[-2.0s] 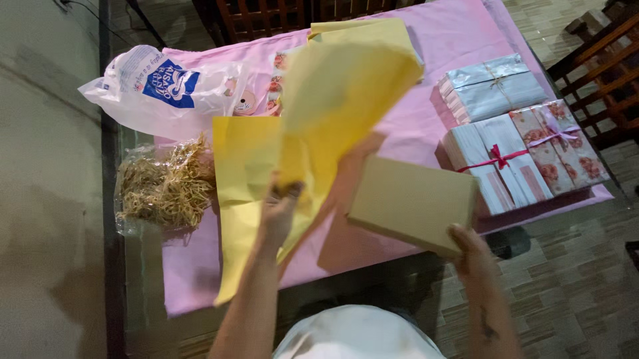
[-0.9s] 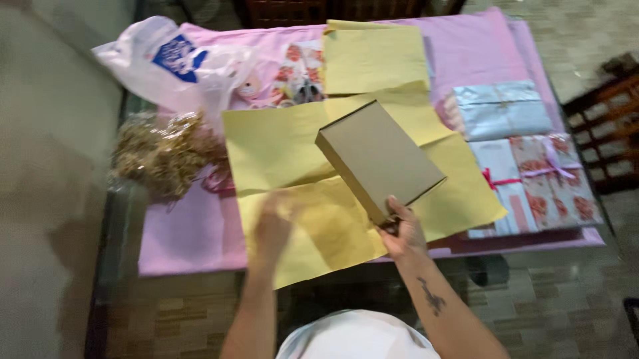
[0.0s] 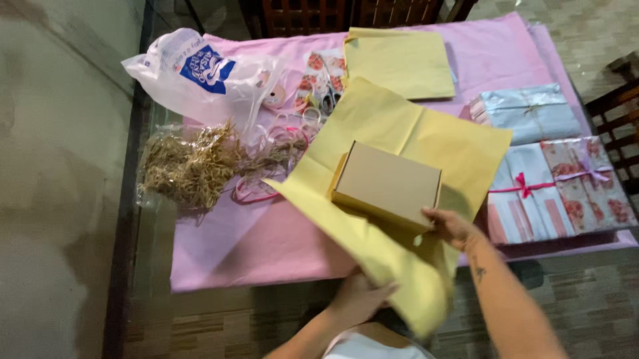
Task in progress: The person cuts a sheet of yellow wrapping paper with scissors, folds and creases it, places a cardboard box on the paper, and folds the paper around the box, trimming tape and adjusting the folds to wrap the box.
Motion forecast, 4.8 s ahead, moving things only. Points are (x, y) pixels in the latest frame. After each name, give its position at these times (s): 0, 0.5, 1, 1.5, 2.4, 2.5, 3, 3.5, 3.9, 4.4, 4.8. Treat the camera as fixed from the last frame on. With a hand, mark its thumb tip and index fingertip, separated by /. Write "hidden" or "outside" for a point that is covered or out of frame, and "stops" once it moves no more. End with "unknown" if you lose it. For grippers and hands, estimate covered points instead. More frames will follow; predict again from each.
yellow wrapping paper sheet: (394, 194) (383, 213) (379, 235) (379, 235) (378, 192) (378, 192) (379, 180) (373, 189) (374, 198) (372, 198) (382, 196)
brown cardboard box: (387, 185) (386, 219) (384, 220) (374, 220) (373, 208) (373, 208) (373, 208) (372, 209) (380, 230) (375, 225) (383, 226)
left hand: (392, 287)/(389, 281) (396, 317)/(400, 296) (289, 286)/(278, 243) (291, 292)/(289, 250) (291, 249)/(291, 248) (290, 251)/(291, 248) (286, 179)/(291, 180) (355, 176)/(356, 180) (356, 180)/(356, 180) (344, 260)/(344, 212) (346, 246)/(351, 238)
right hand: (427, 208)/(424, 213) (431, 227)/(428, 227) (420, 227)/(420, 220) (427, 234)/(429, 225) (480, 231)/(477, 235) (481, 232)/(478, 236) (416, 210)/(417, 202) (368, 209)/(366, 187) (370, 233)/(369, 203) (374, 218)/(375, 201) (432, 266)/(427, 236)

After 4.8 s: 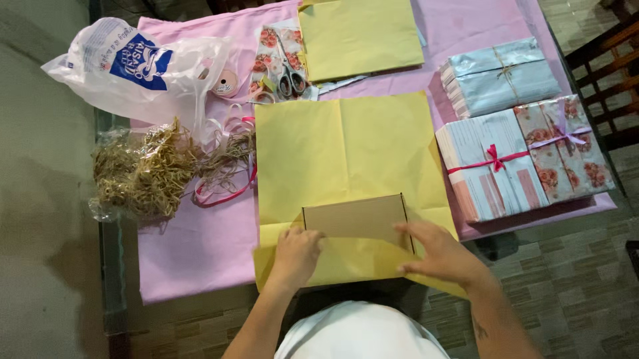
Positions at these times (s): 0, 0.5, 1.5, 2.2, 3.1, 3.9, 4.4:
yellow wrapping paper sheet: (351, 191) (357, 192) (354, 191) (341, 173) stops
brown cardboard box: (355, 221) (355, 221) (357, 219) (352, 201) (351, 202) (350, 210) (350, 210)
left hand: (319, 248)/(324, 238) (318, 246)/(322, 225) (341, 189)/(341, 171) (345, 169)/(339, 143) (347, 173)/(338, 138) (333, 238)/(327, 192) (331, 236)/(327, 192)
right hand: (405, 263)/(400, 231) (407, 241)/(412, 224) (346, 220)/(354, 191) (340, 194)/(350, 186) (341, 194)/(350, 188) (359, 212)/(367, 185) (358, 215)/(367, 186)

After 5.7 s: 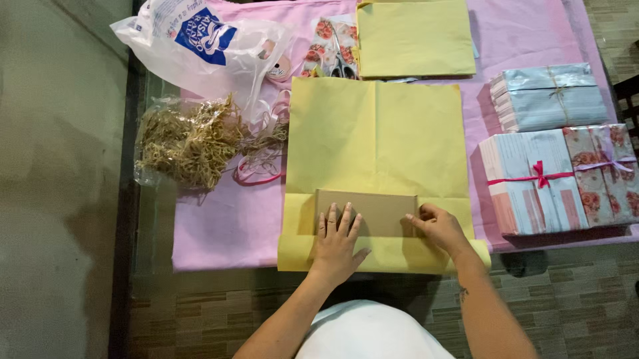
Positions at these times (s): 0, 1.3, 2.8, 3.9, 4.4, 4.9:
yellow wrapping paper sheet: (377, 179) (380, 180) (373, 185) (400, 194) (389, 191) (384, 188)
brown cardboard box: (366, 213) (353, 216) (356, 221) stops
small piece of clear tape: hidden hidden hidden (508, 277) (388, 258) (364, 241)
left hand: (368, 250)/(357, 214) (372, 244)/(359, 195) (371, 267)/(382, 240) (387, 259)/(388, 229) (384, 260)/(372, 208) (343, 251)/(335, 205)
right hand: (405, 217)/(414, 216) (401, 240)/(410, 241) (365, 241)/(369, 215) (513, 273)/(509, 274) (391, 259)/(392, 260) (366, 240)/(371, 242)

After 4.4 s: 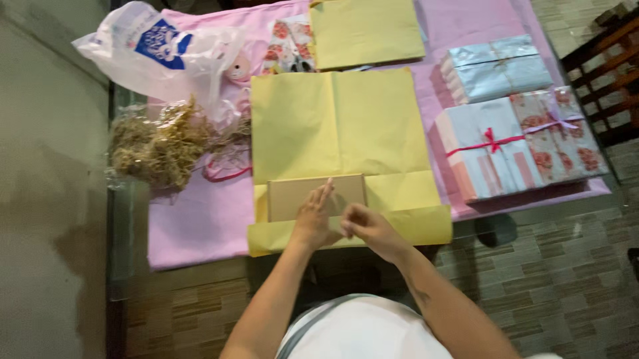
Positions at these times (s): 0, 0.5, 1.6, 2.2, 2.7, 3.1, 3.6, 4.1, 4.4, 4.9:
yellow wrapping paper sheet: (342, 165) (334, 161) (328, 161) (323, 158) (323, 158) (323, 158) (329, 158) (340, 163) (342, 166) (343, 160)
small piece of clear tape: (344, 225) (326, 216) (313, 216) (320, 215) (318, 220) (307, 218) (308, 215) (317, 220) hidden hidden
left hand: (346, 231)/(329, 183) (304, 226)/(292, 183) (303, 221)/(296, 185) (312, 213)/(318, 211) (316, 220)/(319, 218) (306, 218)/(303, 214) (300, 230)/(300, 218) (303, 241)/(312, 234) (303, 235)/(317, 221) (281, 208)/(286, 192)
right hand: (346, 226)/(348, 227) (328, 215)/(333, 217) (323, 218)/(326, 215) (323, 219)/(323, 216) (320, 220)/(322, 220) (312, 220)/(318, 221) (316, 217)/(319, 215) (321, 219)/(328, 216) (329, 211)/(343, 191) (301, 78)/(317, 74)

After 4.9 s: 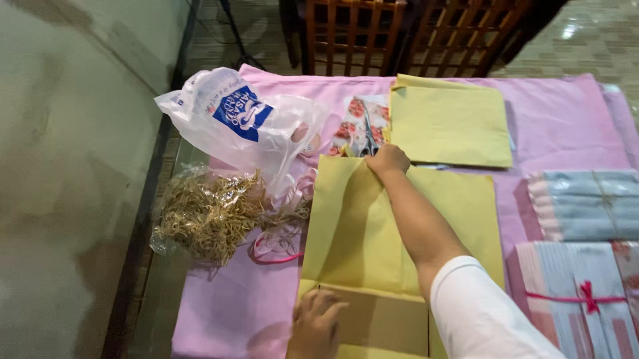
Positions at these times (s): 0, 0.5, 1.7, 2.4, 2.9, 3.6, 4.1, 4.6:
gray-handled scissors: (370, 140) (384, 121) outside outside outside outside outside outside
roll of clear tape: outside outside outside outside outside outside outside (462, 358)
left hand: (333, 323)/(343, 306) (315, 324)/(321, 310) outside outside outside outside outside (488, 351)/(485, 345)
right hand: (367, 158)/(383, 156) (385, 133)/(389, 137) outside outside outside outside outside outside

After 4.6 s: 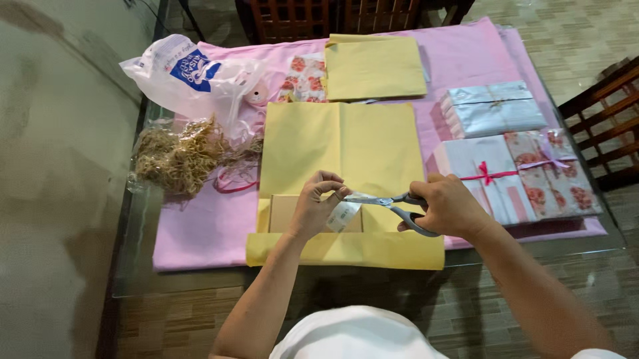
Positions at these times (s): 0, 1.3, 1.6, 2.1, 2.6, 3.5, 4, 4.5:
gray-handled scissors: (385, 202) (357, 182) (361, 177) (334, 177) (346, 175) (390, 178) stops
roll of clear tape: (342, 213) (322, 204) (317, 197) (312, 201) (314, 206) (403, 227) (518, 279) (516, 288)
small piece of clear tape: hidden (305, 149) (298, 148) (288, 152) (266, 151) (347, 147) (493, 207) (536, 225)
left hand: (349, 192)/(349, 191) (315, 195)/(300, 152) (312, 189)/(293, 152) (306, 190)/(283, 154) (307, 198)/(262, 157) (393, 197)/(349, 152) (517, 249)/(498, 207) (525, 255)/(542, 229)
right hand: (398, 233)/(416, 202) (377, 205)/(386, 177) (378, 201)/(385, 170) (358, 193)/(360, 169) (375, 178)/(378, 164) (410, 249)/(414, 227) (527, 275)/(524, 289) (531, 268)/(541, 289)

